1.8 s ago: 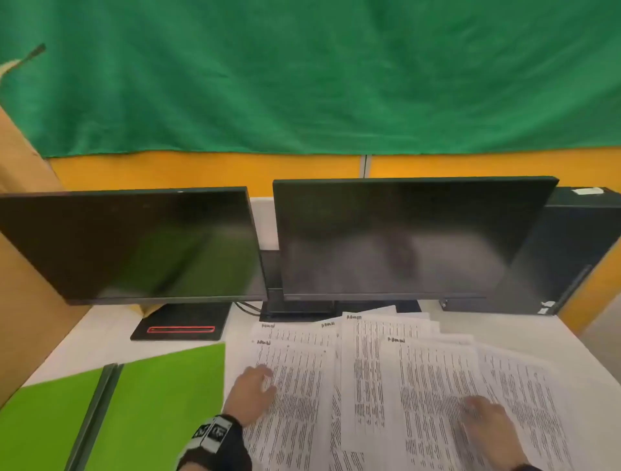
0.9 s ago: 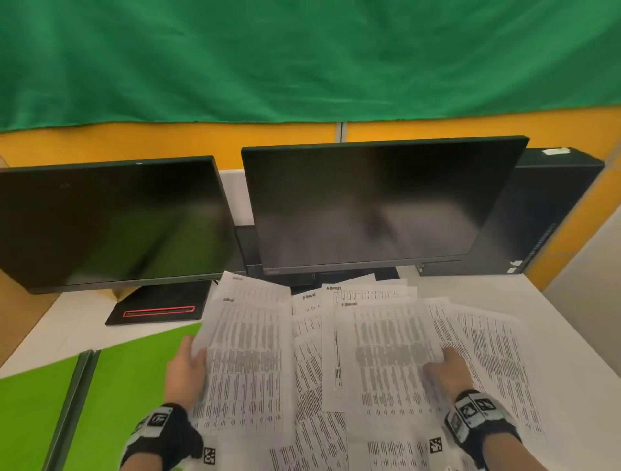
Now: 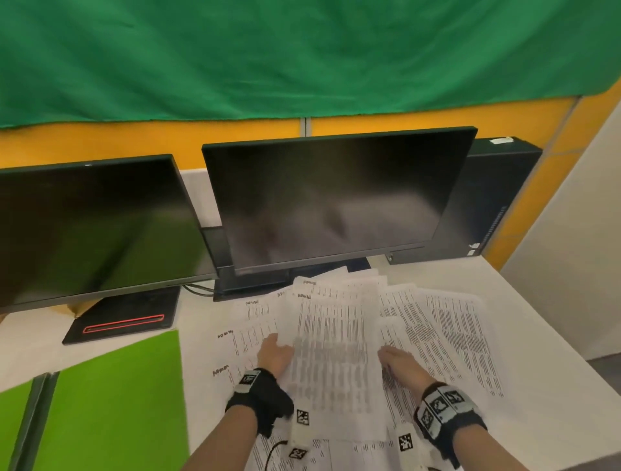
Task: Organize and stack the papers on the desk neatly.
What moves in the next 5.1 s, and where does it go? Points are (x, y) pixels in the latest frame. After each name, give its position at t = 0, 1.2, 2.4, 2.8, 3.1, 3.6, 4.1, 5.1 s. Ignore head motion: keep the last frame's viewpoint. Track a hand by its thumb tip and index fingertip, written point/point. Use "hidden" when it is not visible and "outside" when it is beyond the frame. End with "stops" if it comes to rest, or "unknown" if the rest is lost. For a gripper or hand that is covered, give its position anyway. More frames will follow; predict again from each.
stack of printed white papers: (333, 364) (320, 364) (302, 370) (299, 353) (338, 344) (352, 340) (312, 373) (295, 356)
left hand: (290, 349)/(273, 335) (214, 387)/(193, 377) (231, 383)/(220, 375) (208, 353)/(199, 339) (264, 325)/(263, 310) (259, 361)/(253, 347) (261, 361)/(231, 362) (214, 377)/(197, 359)
right hand: (377, 352)/(380, 350) (415, 329)/(417, 319) (522, 248)/(539, 248) (498, 321)/(499, 320) (568, 318)/(557, 327) (436, 304)/(437, 295) (361, 354)/(347, 347) (386, 357)/(390, 342)

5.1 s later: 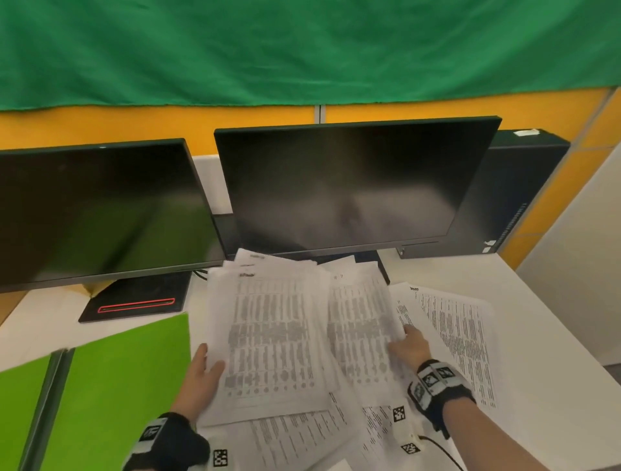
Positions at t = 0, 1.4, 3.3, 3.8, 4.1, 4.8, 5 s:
stack of printed white papers: (301, 345) (322, 357) (279, 358) (278, 361) (301, 363) (279, 373) (273, 374)
left hand: (221, 362)/(205, 343) (235, 377)/(218, 361) (194, 394)/(187, 382) (201, 395)/(194, 376) (217, 389)/(210, 371) (219, 344)/(242, 349) (204, 344)/(239, 344)
right hand: (393, 351)/(398, 336) (456, 333)/(447, 330) (389, 333)/(398, 334) (383, 317)/(383, 311) (413, 281)/(416, 269) (326, 362)/(335, 343) (320, 360)/(327, 348)

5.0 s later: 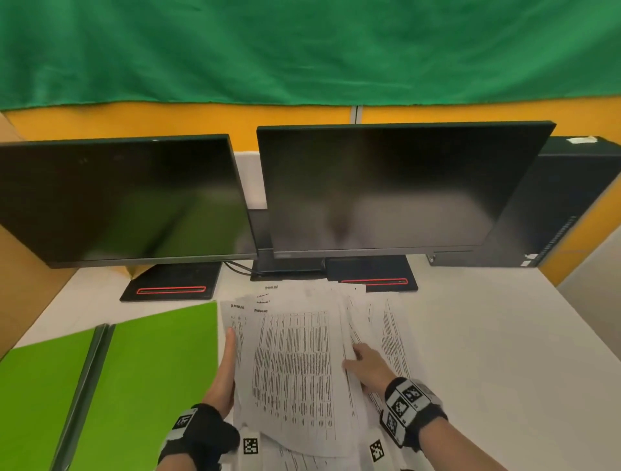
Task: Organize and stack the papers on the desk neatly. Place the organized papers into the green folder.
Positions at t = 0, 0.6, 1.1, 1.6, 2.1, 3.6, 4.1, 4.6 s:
stack of printed white papers: (296, 369) (296, 353) (415, 346) (388, 348) (366, 363) (338, 274) (338, 284) (332, 309)
left hand: (234, 332)/(265, 336) (258, 360)/(247, 343) (265, 359)/(240, 351) (316, 356)/(303, 359) (313, 324)/(325, 352) (298, 287)/(281, 265) (299, 270)/(287, 252) (284, 283)/(282, 263)
right hand: (343, 360)/(350, 349) (337, 354)/(351, 337) (447, 371)/(445, 357) (418, 378)/(413, 375) (404, 368)/(423, 356) (377, 282)/(375, 266) (385, 281)/(385, 263) (379, 279)/(376, 269)

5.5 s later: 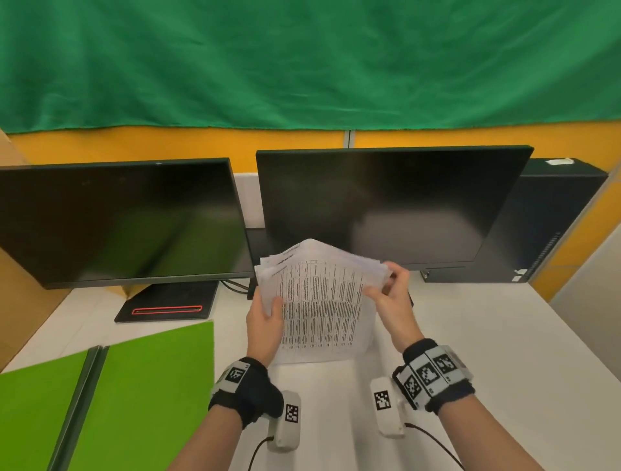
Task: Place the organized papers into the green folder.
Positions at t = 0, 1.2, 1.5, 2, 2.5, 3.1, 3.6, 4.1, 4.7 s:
stack of printed white papers: (320, 306) (339, 322) (340, 324) (358, 323) (350, 296) (338, 306) (339, 304) (340, 308) (335, 302)
left hand: (279, 297)/(272, 280) (281, 276)/(275, 287) (284, 277)/(279, 282) (355, 308)/(357, 286) (310, 277)/(310, 264) (294, 301)/(288, 292) (304, 291)/(289, 281) (285, 254)/(288, 258) (301, 325)/(298, 309)
right hand: (363, 286)/(380, 263) (392, 310)/(408, 273) (402, 315)/(396, 285) (402, 313)/(400, 295) (385, 307)/(380, 294) (381, 287)/(389, 252) (388, 279)/(401, 253) (375, 291)/(370, 281) (365, 339)/(364, 319)

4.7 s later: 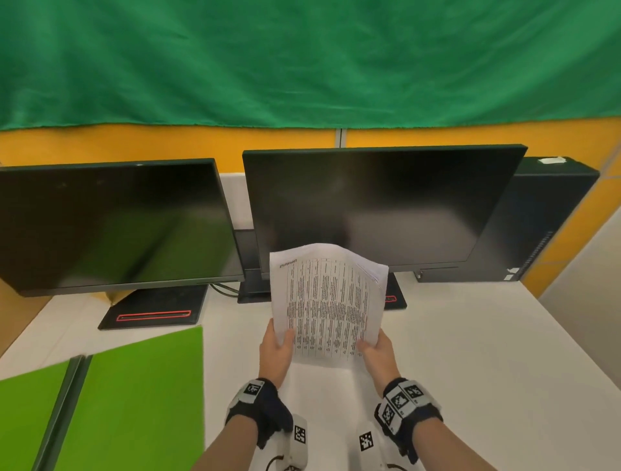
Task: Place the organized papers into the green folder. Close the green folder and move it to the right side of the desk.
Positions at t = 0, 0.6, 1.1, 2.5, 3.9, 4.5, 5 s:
stack of printed white papers: (327, 306) (331, 350) (412, 350) (332, 392) hidden hidden hidden
green folder: (85, 408) (65, 428) (218, 417) (265, 407) (358, 416) (521, 384) (514, 344)
left hand: (293, 330)/(289, 314) (201, 374)/(165, 376) (325, 346)/(313, 350) (172, 394)/(139, 415) (308, 460)/(309, 402) (453, 443)/(441, 378) (450, 394)/(438, 349)
right hand: (358, 344)/(357, 323) (371, 374)/(364, 358) (438, 397)/(435, 381) (372, 408)/(365, 391) (374, 427)/(384, 385) (507, 412)/(525, 386) (496, 381)/(507, 352)

